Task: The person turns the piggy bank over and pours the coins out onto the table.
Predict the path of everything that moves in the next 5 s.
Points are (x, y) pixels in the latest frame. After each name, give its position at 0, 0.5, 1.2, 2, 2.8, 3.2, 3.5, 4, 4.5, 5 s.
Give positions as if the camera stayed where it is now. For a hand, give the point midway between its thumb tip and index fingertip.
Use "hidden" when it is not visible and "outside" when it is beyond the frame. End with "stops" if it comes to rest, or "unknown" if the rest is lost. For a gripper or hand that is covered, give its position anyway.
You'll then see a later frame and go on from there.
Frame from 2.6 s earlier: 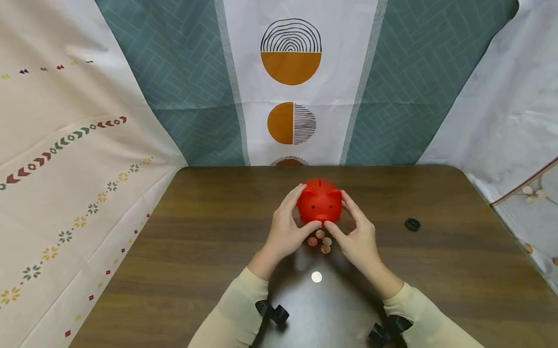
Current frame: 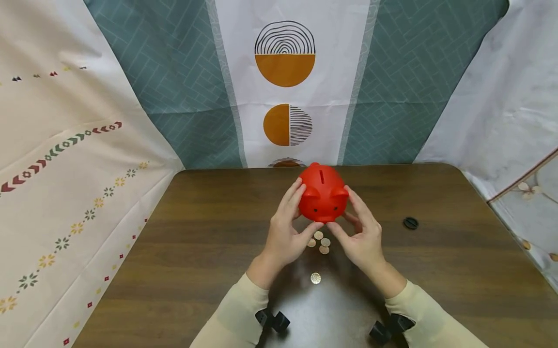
red piggy bank: (323, 193) (318, 203) (319, 203) (316, 207) (318, 202) (316, 210) (317, 199) (315, 212) (316, 205) (319, 197)
right hand: (333, 207) (329, 209) (328, 207) (326, 209) (327, 209) (324, 213) (327, 212) (325, 215) (324, 214) (328, 211)

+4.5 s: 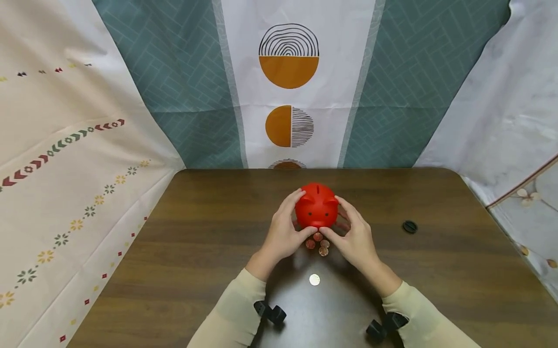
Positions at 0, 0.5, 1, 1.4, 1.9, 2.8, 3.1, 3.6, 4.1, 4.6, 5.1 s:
red piggy bank: (316, 206) (320, 198) (316, 206) (322, 195) (315, 209) (317, 209) (321, 198) (316, 209) (319, 208) (324, 193) (317, 210)

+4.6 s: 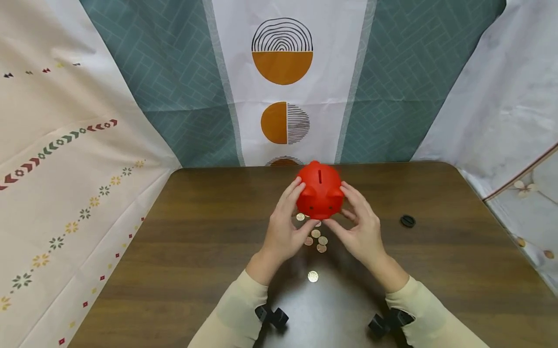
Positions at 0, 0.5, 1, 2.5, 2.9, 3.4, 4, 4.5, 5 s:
red piggy bank: (319, 190) (314, 207) (316, 206) (322, 188) (315, 200) (320, 190) (309, 204) (288, 213) (267, 215)
left hand: (309, 205) (306, 208) (307, 206) (309, 205) (307, 204) (309, 203) (301, 208) (279, 218) (255, 222)
right hand: (329, 208) (322, 211) (324, 209) (330, 206) (325, 208) (329, 207) (319, 213) (297, 218) (272, 221)

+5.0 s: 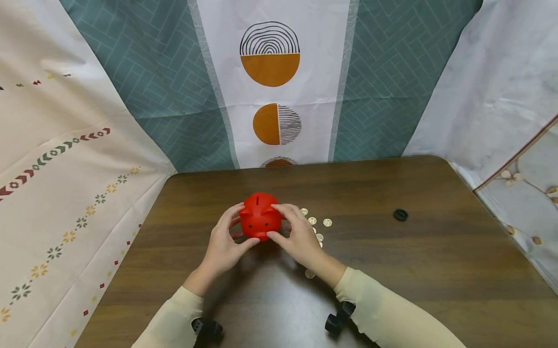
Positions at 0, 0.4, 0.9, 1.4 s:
red piggy bank: (261, 216) (251, 219) (248, 223) (247, 225)
left hand: (249, 223) (238, 227) (235, 230) (235, 232)
right hand: (266, 221) (255, 224) (251, 229) (249, 230)

